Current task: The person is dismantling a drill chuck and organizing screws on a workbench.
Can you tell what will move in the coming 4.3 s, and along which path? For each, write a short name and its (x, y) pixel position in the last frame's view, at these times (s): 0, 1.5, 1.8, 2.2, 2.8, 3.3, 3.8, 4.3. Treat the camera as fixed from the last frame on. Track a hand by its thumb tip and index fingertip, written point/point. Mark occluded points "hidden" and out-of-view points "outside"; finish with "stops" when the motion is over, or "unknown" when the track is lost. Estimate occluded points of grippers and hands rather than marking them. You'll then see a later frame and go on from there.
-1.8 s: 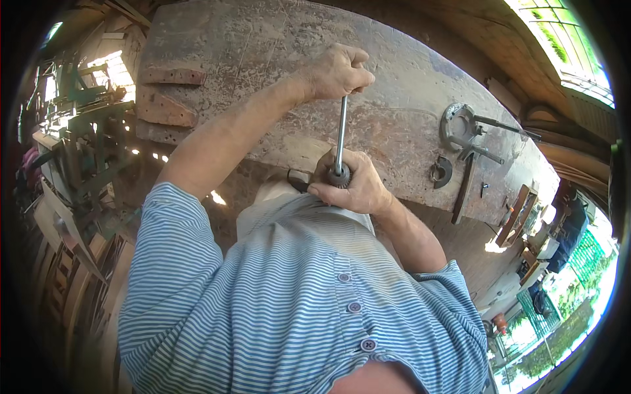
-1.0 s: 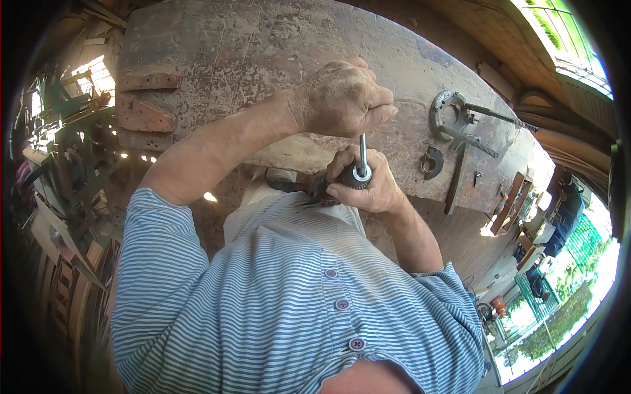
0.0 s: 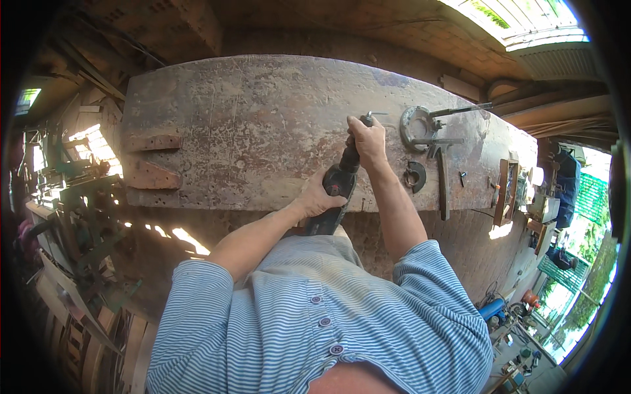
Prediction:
dark blue power drill: (337, 185) (322, 187) (328, 180) stops
small metal chuck key: (461, 177) (461, 177) (461, 177) (452, 168) (455, 167) (439, 201) (358, 245) (328, 202)
left hand: (345, 201)/(334, 172) (318, 194)/(303, 193) (330, 196)/(310, 177) (401, 255)/(393, 246) (407, 253)/(395, 247) (388, 258)/(378, 258) (362, 252)/(358, 252) (329, 209)/(323, 218)
right hand: (348, 117)/(353, 124) (364, 233)/(368, 227) (437, 213)/(439, 209) (449, 170)/(452, 167) (455, 166)/(462, 165) (443, 195)/(443, 197) (362, 242)/(358, 238) (357, 140)/(356, 141)

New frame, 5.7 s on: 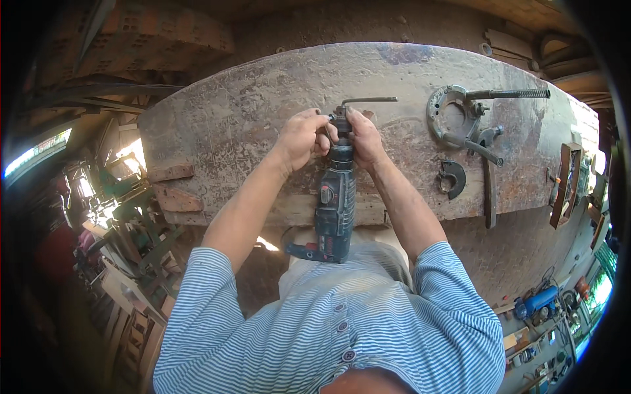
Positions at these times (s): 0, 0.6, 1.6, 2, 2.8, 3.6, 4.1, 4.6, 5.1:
dark blue power drill: (335, 200) (335, 199) (333, 205) (325, 172) (340, 164) (337, 201) (336, 211) (337, 199) (335, 203)
L-shaped metal rod: (369, 99) (359, 100) (348, 98) (344, 94) (362, 98) (373, 109) (380, 110) (380, 112) (366, 114)
small metal chuck key: (325, 118) (332, 121) (324, 110) (328, 111) (335, 112) (341, 128) (339, 124) (339, 125) (334, 120)
claw hammer with wooden handle: (489, 177) (489, 177) (489, 177) (485, 177) (502, 226) (313, 131) (303, 186) (259, 149) (252, 165)
left hand: (324, 117)/(327, 123) (328, 108)/(333, 115) (411, 161)/(390, 163) (496, 164)/(478, 177) (492, 262)/(475, 252) (344, 132)/(337, 119) (332, 176)/(323, 165) (277, 138)/(269, 137) (334, 127)/(331, 129)
right hand: (353, 107)/(342, 117) (344, 109)/(336, 114) (339, 102)/(335, 113) (324, 99)/(319, 110) (337, 101)/(333, 109) (343, 108)/(339, 117) (342, 107)/(338, 120) (346, 110)/(340, 119) (346, 132)/(334, 123)

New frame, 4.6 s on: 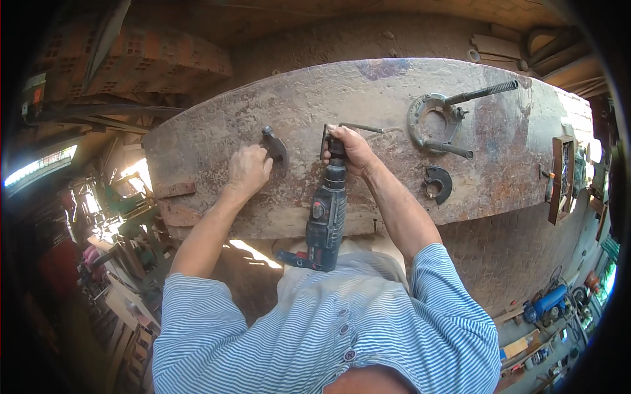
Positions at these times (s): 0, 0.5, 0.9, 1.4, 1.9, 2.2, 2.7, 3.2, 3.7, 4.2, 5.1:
dark blue power drill: (326, 210) (324, 213) (305, 208) (319, 207) (339, 209) (339, 217) (335, 224) (337, 225) (336, 222) (337, 223) (338, 218)
L-shaped metal rod: (361, 126) (347, 127) (301, 119) (293, 122) (294, 126) (293, 129) (288, 136) (290, 140) (294, 135) (293, 136) (300, 127)
small metal chuck key: (324, 141) (319, 135) (285, 143) (293, 159) (301, 176) (311, 156) (320, 168) (326, 171) (325, 167) (319, 169) (312, 153)
claw hammer with wooden handle: (254, 165) (248, 180) (248, 180) (248, 180) (248, 180) (248, 180) (248, 180) (248, 180) (259, 182) (187, 195) (246, 209)
left hand: (271, 155)/(263, 155) (320, 143)/(318, 145) (289, 151)/(289, 154) (298, 202)/(302, 203) (309, 181)/(315, 187) (314, 156)/(323, 161) (309, 154)/(323, 157) (315, 163)/(321, 185) (267, 170)/(267, 166) (223, 175)/(244, 173) (282, 205)/(287, 187)
right hand: (332, 126)/(327, 135) (331, 146)/(320, 139) (312, 149)/(323, 145) (313, 142)/(315, 142) (336, 127)/(321, 134) (342, 126)/(320, 135) (333, 140)/(315, 145) (316, 147)/(315, 154) (319, 151)/(321, 155) (315, 155)/(320, 159) (319, 150)/(318, 155)

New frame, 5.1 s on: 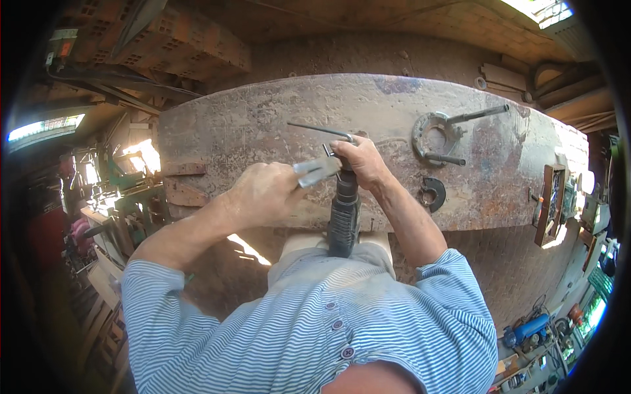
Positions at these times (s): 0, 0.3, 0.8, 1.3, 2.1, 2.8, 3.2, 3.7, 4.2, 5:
dark blue power drill: (343, 212) (350, 212) (345, 217) (343, 216) (345, 218) (347, 217) (346, 216) (349, 213) (350, 215) (357, 217)
L-shaped metal rod: (319, 128) (325, 132) (320, 134) (339, 129) (385, 143) (390, 142) (393, 145) (391, 140) (391, 140) (391, 145)
small metal chuck key: (327, 152) (340, 166) (334, 157) (294, 162) (328, 168) (341, 165) (335, 157) (343, 159) (343, 161) (341, 167)
claw hammer with wooden handle: (281, 181) (264, 183) (271, 179) (271, 179) (271, 179) (271, 179) (271, 179) (269, 183) (280, 191) (257, 256)
left hand: (300, 191)/(306, 175) (280, 170)/(277, 174) (337, 164)/(343, 158) (297, 165)/(300, 176) (322, 158)/(327, 168) (339, 151)/(348, 159) (343, 152)/(338, 165) (273, 180)/(263, 171) (287, 189)/(289, 181) (288, 221)/(280, 218)
right hand: (334, 149)/(332, 154) (340, 150)/(341, 155) (351, 165)/(335, 146) (328, 160)/(334, 159) (338, 163)/(335, 156) (372, 145)/(342, 148) (361, 141)/(344, 154) (348, 144)/(348, 154) (346, 147)/(349, 160) (344, 157)/(349, 167)

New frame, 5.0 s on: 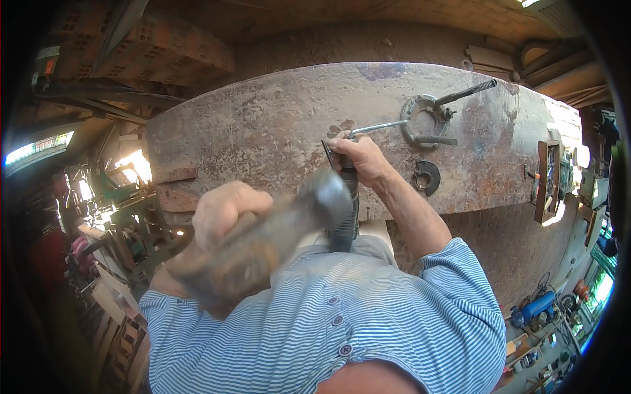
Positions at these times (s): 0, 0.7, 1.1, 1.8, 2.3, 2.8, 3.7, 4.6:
dark blue power drill: (349, 202) (349, 187) (347, 207) (354, 207) (366, 221) (307, 254) (251, 239) (250, 238)
L-shaped metal rod: (378, 126) (382, 126) (394, 137) (395, 133) (406, 148) (364, 176) (243, 159) (199, 172)
small metal chuck key: (328, 153) (333, 152) (338, 158) (345, 143) (334, 132) stops
claw hammer with wooden handle: (246, 246) (285, 242) (284, 143) (335, 146) stops
left hand: (277, 209)/(268, 206) (299, 219)/(280, 211) (296, 145)/(287, 143) (344, 146)/(338, 151) (343, 166)/(347, 176) (291, 223)/(324, 235) (247, 273)/(260, 261) (267, 274)/(273, 268)
right hand: (331, 143)/(337, 152) (336, 140)/(341, 149) (343, 147)/(345, 152) (367, 133)/(355, 142) (357, 177)/(360, 175) (298, 219)/(297, 194) (235, 197)/(247, 198) (226, 210)/(239, 205)

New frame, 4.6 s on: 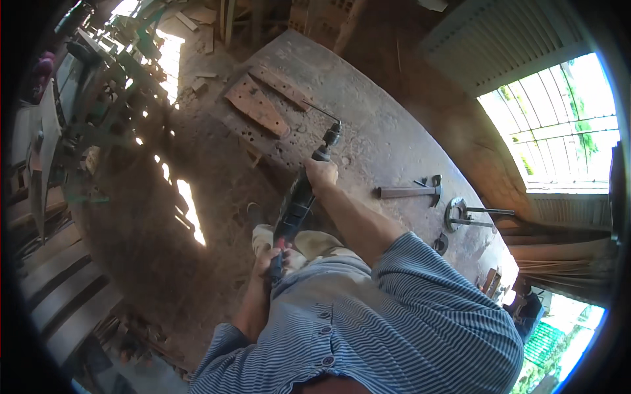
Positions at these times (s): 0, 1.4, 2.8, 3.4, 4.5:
dark blue power drill: (298, 202) (263, 197) (268, 190) (304, 174) (327, 195)
L-shaped metal rod: (321, 110) (309, 115) (337, 125) (376, 91) (362, 26)
left hand: (278, 249)/(286, 246) (260, 240)/(263, 247) (249, 238)/(245, 232) (263, 227)/(257, 211) (316, 164)/(339, 184)
right hand: (308, 160)/(315, 167) (269, 151)/(281, 155) (300, 143)/(297, 147) (386, 124)/(354, 127) (393, 107)/(336, 105)

